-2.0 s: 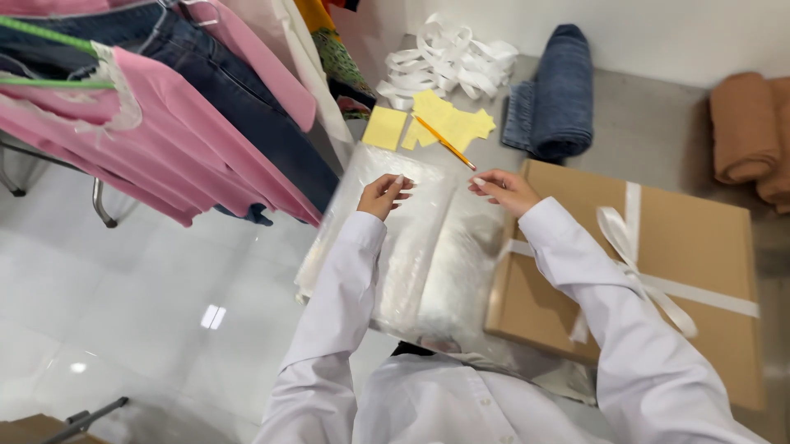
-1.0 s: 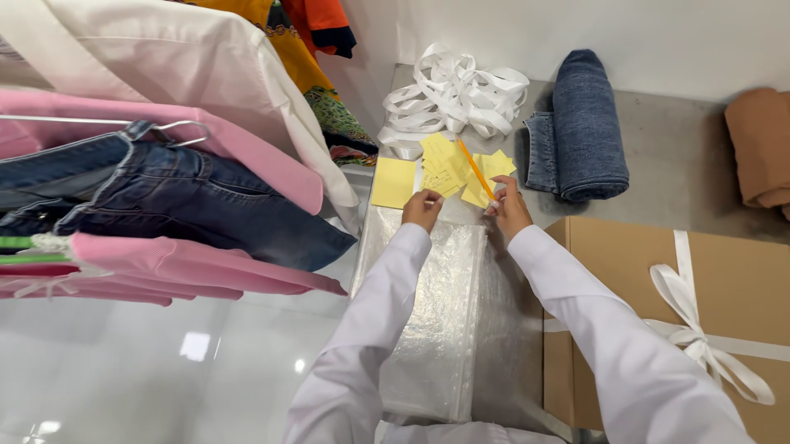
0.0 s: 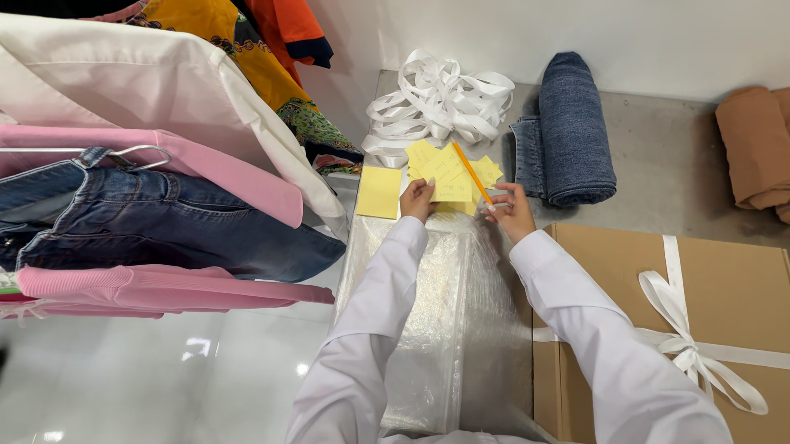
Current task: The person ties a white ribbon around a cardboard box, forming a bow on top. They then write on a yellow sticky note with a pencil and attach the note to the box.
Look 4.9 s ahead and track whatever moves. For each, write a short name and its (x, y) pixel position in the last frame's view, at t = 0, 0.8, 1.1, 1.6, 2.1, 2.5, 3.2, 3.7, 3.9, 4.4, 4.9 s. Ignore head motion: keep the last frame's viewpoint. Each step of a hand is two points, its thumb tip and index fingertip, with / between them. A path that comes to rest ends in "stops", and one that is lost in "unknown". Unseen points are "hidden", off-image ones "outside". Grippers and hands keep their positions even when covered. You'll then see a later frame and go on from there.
yellow pencil with eraser: (473, 175) (501, 183) (522, 183) (514, 184) (516, 182) (553, 198) (740, 350) (748, 442) (783, 411) outside (770, 406)
single yellow sticky note: (453, 186) (467, 193) (468, 195) (467, 188) (461, 195) (490, 240) (649, 380) (725, 417) (733, 409) (678, 391) (597, 364)
bunch of written yellow notes: (433, 166) (418, 181) stops
left hand: (434, 180)/(429, 181) (442, 191)/(440, 182) (467, 194)/(464, 185) (473, 208)/(446, 183) (460, 193)/(449, 192) (480, 233)/(475, 220) (625, 364)/(599, 336) (697, 409)/(681, 392) (707, 416)/(693, 404) (661, 391)/(636, 360) (585, 373)/(563, 341)
right hand: (491, 207)/(498, 185) (495, 202)/(492, 196) (504, 202)/(505, 193) (499, 204)/(499, 195) (498, 198)/(498, 194) (509, 227)/(510, 228) (662, 363)/(661, 364) outside/(720, 443) outside/(728, 429) (786, 414)/(739, 383) (744, 411)/(787, 366)

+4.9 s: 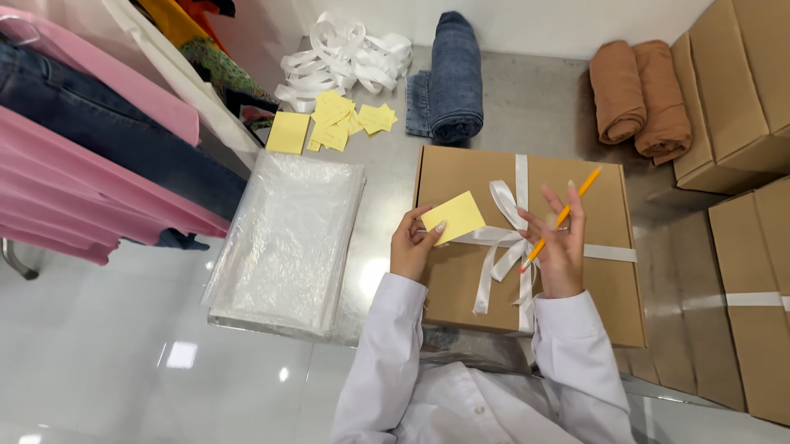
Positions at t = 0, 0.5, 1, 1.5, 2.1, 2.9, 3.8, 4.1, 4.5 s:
yellow pencil with eraser: (562, 218) (560, 193) (531, 161) (512, 158) (502, 160) stops
single yellow sticky note: (453, 218) (455, 186) (466, 172) (446, 163) stops
left hand: (443, 225)/(432, 207) (442, 190)/(435, 180) (463, 187)/(450, 169) (458, 189)/(434, 171) stops
right hand: (543, 224)/(573, 185) (576, 173)/(531, 166) (478, 142)/(480, 150) (450, 157)/(463, 168) (448, 160)/(457, 173) (447, 156)/(457, 168) (450, 162)/(458, 172) stops

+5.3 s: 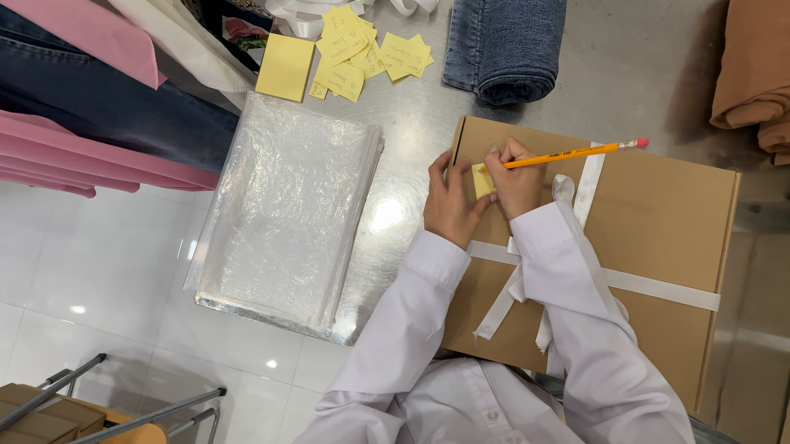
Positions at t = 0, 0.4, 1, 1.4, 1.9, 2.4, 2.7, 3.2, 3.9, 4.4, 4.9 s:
yellow pencil with eraser: (564, 155) (569, 157) (567, 156) (580, 154) (576, 157) (583, 154) (580, 155) (581, 158) (584, 161) stops
right hand: (493, 155)/(504, 171) (501, 150)/(509, 167) (497, 153)/(506, 168) (510, 151)/(519, 167) (503, 153)/(512, 169) (509, 148)/(519, 167) (507, 150)/(516, 167) (509, 148)/(518, 166) (515, 148)/(522, 165) stops

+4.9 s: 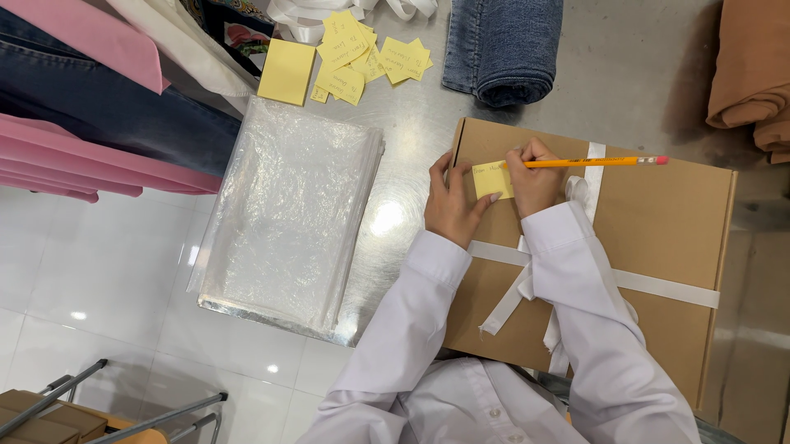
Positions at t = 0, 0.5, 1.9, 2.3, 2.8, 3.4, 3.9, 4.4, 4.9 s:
yellow pencil with eraser: (585, 163) (605, 160) (599, 163) (599, 161) (603, 162) (606, 161) (615, 165) (563, 166) (560, 167)
right hand: (517, 152)/(524, 167) (531, 150)/(538, 163) (531, 150)/(536, 165) (529, 155)/(536, 169) (533, 150)/(540, 165) (537, 150)/(542, 164) (531, 152)/(539, 166) (495, 159)/(503, 174) (490, 159)/(501, 177)

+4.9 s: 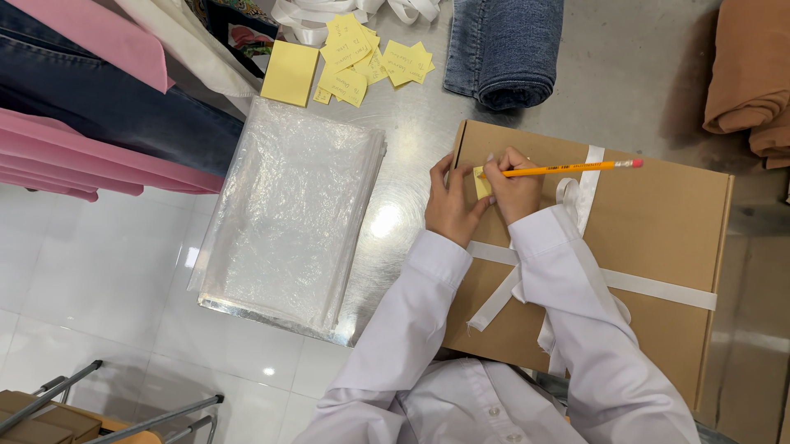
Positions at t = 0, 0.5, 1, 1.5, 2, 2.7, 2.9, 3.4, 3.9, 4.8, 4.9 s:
yellow pencil with eraser: (560, 169) (563, 170) (568, 168) (584, 163) (578, 165) (584, 162) (582, 163) (577, 164) stops
right hand: (491, 160)/(502, 178) (495, 164)/(506, 179) (500, 162)/(509, 177) (514, 158)/(524, 174) (506, 156)/(515, 175) (509, 155)/(520, 172) (510, 158)/(521, 173) (505, 163)/(516, 176) (502, 156)/(512, 176) (502, 162)/(512, 178) (501, 163)/(511, 178)

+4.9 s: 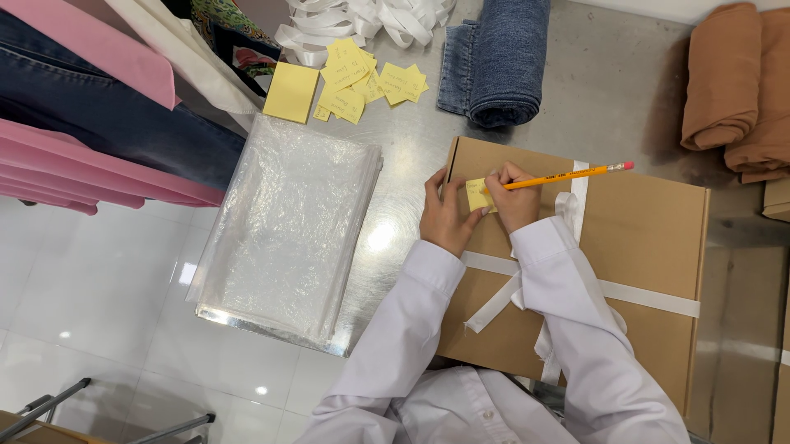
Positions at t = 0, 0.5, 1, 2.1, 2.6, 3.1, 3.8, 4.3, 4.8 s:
yellow pencil with eraser: (558, 178) (562, 180) (561, 181) (571, 180) (570, 182) (571, 183) (581, 180) (576, 183) (575, 184)
right hand: (490, 177)/(501, 190) (498, 175)/(507, 188) (495, 179)/(506, 191) (508, 173)/(516, 188) (503, 175)/(513, 189) (506, 176)/(515, 188) stops

